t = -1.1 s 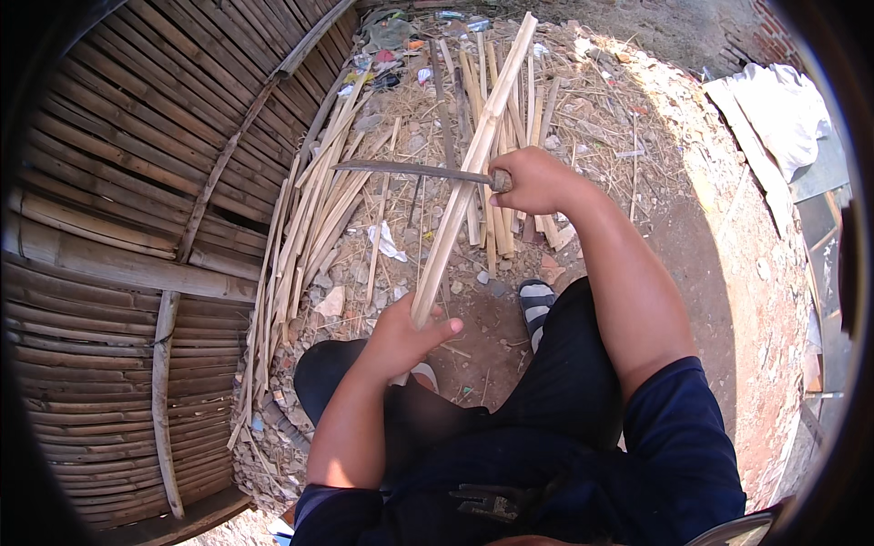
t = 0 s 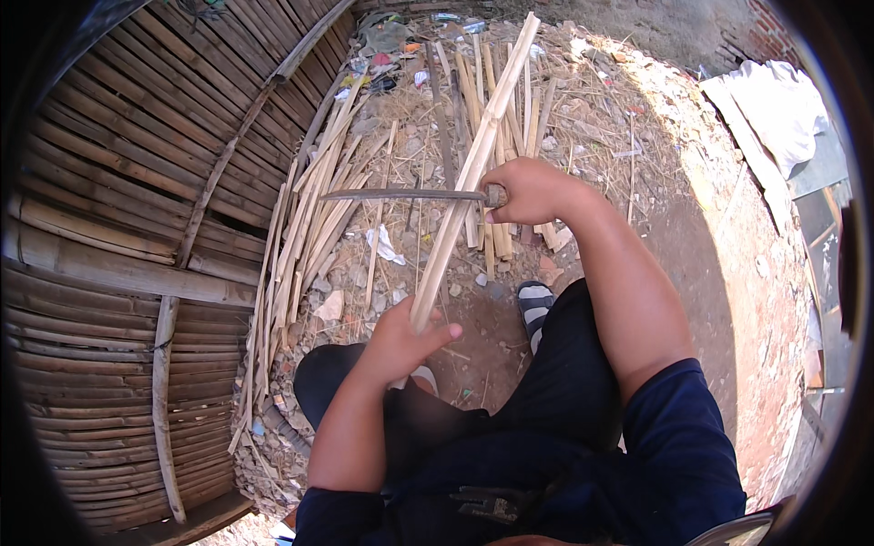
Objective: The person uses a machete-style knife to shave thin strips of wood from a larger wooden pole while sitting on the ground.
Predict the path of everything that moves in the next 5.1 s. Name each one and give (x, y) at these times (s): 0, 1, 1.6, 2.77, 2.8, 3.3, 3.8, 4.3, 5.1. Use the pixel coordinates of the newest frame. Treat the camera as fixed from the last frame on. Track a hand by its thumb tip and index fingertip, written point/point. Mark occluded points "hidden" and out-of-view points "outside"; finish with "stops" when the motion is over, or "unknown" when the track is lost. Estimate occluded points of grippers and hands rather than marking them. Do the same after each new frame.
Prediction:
long pale bamboo strip: (474, 168) (469, 165) (471, 169) (469, 168) (469, 167) (474, 173) (474, 163) (450, 154) (441, 143)
machete with a dark blade: (417, 194) (444, 131) (458, 132) (446, 134) (447, 119) (413, 211) (424, 181) (401, 232) (430, 147)
left hand: (460, 330)/(434, 320) (458, 328)/(435, 318) (459, 328)/(436, 321) (459, 329)/(435, 316) (459, 328)/(435, 316) (458, 332)/(434, 320) (458, 333)/(433, 321) (448, 324)/(427, 313) (445, 320)/(425, 310)
right hand: (496, 221)/(485, 189) (502, 186)/(507, 153) (503, 185)/(511, 153) (498, 184)/(502, 156) (502, 178)/(509, 151) (492, 222)/(487, 193) (507, 197)/(510, 175) (489, 228)/(483, 201) (499, 190)/(503, 171)

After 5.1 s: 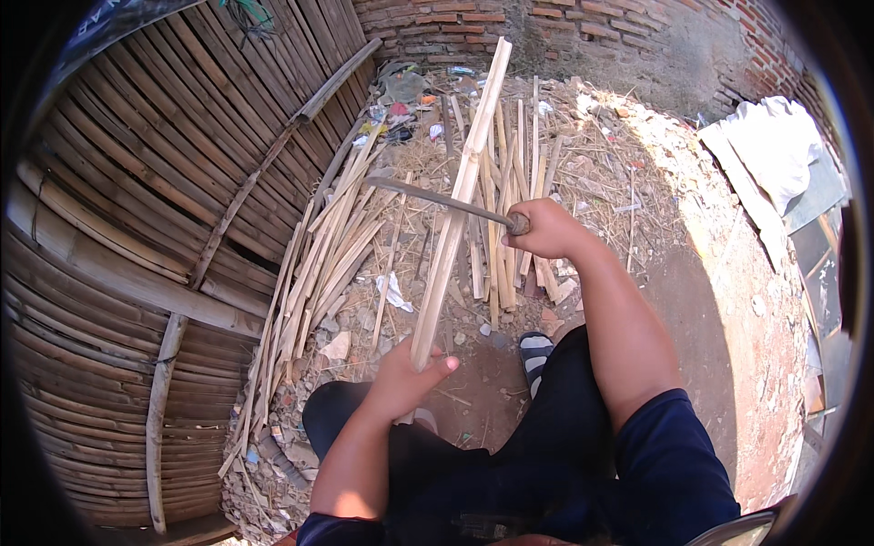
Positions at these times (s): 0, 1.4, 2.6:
machete with a dark blade: (449, 202) (482, 176) (492, 174)
right hand: (510, 245)/(514, 227) (519, 236)/(529, 217) (517, 234)/(525, 220)

